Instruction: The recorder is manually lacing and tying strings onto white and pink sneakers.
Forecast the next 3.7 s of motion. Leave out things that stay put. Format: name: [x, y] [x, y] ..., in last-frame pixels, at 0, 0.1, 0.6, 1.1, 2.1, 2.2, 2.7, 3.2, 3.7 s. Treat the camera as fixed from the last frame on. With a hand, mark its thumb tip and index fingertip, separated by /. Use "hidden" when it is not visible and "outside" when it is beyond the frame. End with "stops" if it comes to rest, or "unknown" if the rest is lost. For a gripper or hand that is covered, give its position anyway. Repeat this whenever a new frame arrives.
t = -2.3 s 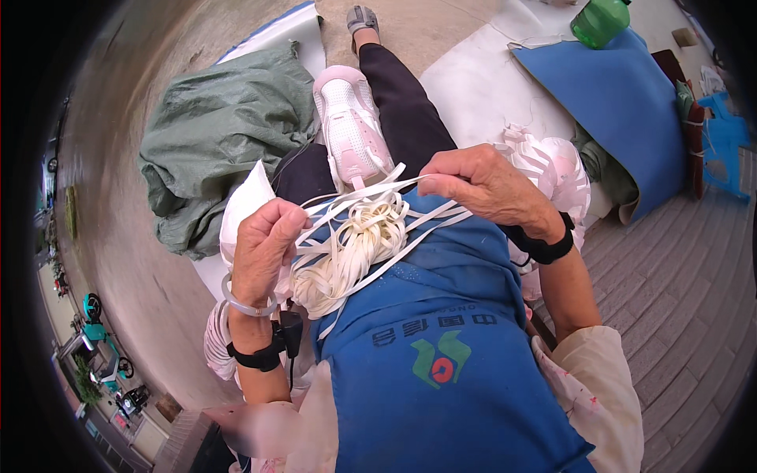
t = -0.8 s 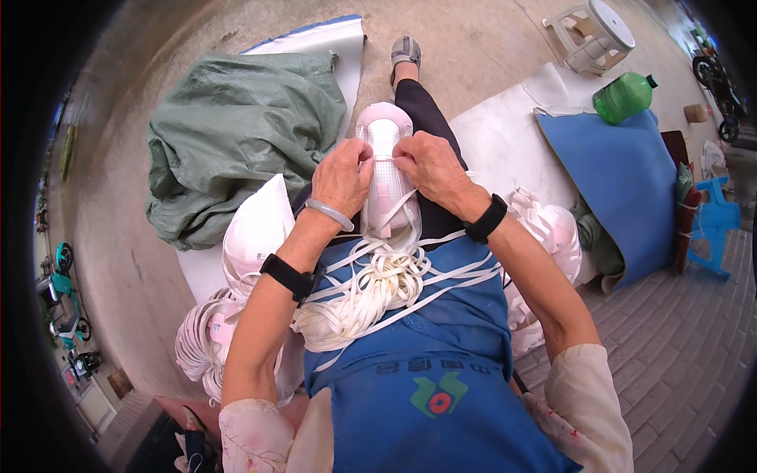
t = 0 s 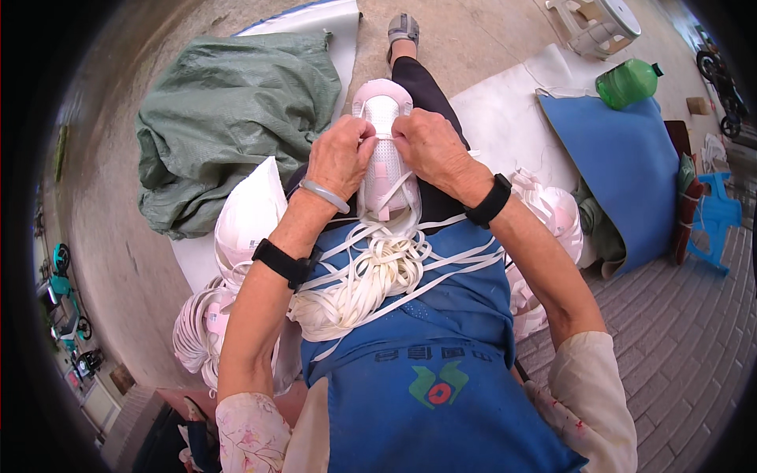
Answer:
flat white shoelace: [384, 138] [384, 138] [382, 135] [380, 135] [378, 137] [376, 137] [369, 137] [336, 147] [357, 175]
left hand: [373, 140]/[368, 134] [373, 141]/[368, 133] [374, 137]/[370, 131] [373, 136]/[369, 131] [367, 144]/[363, 134] [367, 144]/[362, 134] [366, 140]/[361, 134] [329, 151]/[325, 153] [328, 157]/[335, 152]
right hand: [399, 137]/[401, 135] [398, 136]/[401, 134] [397, 136]/[398, 133] [395, 138]/[392, 134] [390, 134]/[390, 131] [389, 136]/[389, 130] [382, 139]/[376, 130] [350, 156]/[344, 145] [368, 193]/[372, 198]

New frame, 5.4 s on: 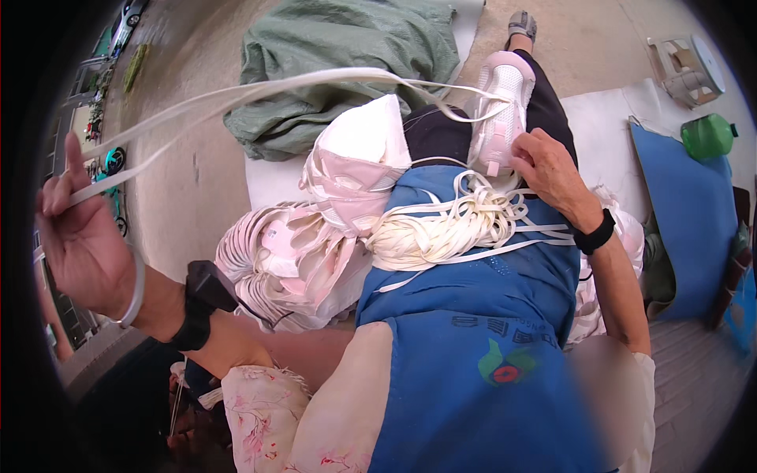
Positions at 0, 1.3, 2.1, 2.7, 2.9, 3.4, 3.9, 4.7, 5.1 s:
flat white shoelace: [284, 85] [488, 108] [513, 107] [500, 103] stops
right hand: [520, 153]/[523, 153] [537, 118]/[528, 106] [554, 126]/[549, 123] [537, 107]/[537, 104] [546, 111]/[543, 103] [548, 112]/[545, 104] [529, 117]/[525, 112] [531, 112]/[531, 111] [534, 114]/[533, 111]

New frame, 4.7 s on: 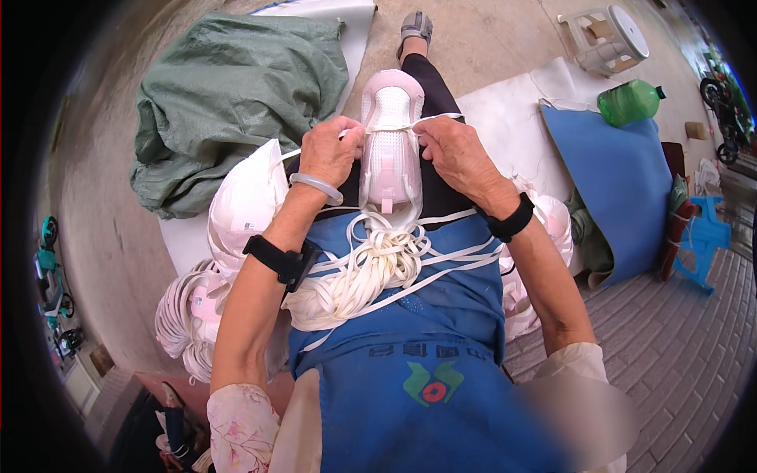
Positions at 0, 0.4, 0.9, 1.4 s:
left hand: [362, 128]/[360, 133] [363, 130]/[354, 126] [368, 149]/[355, 136] [364, 142]/[355, 125]

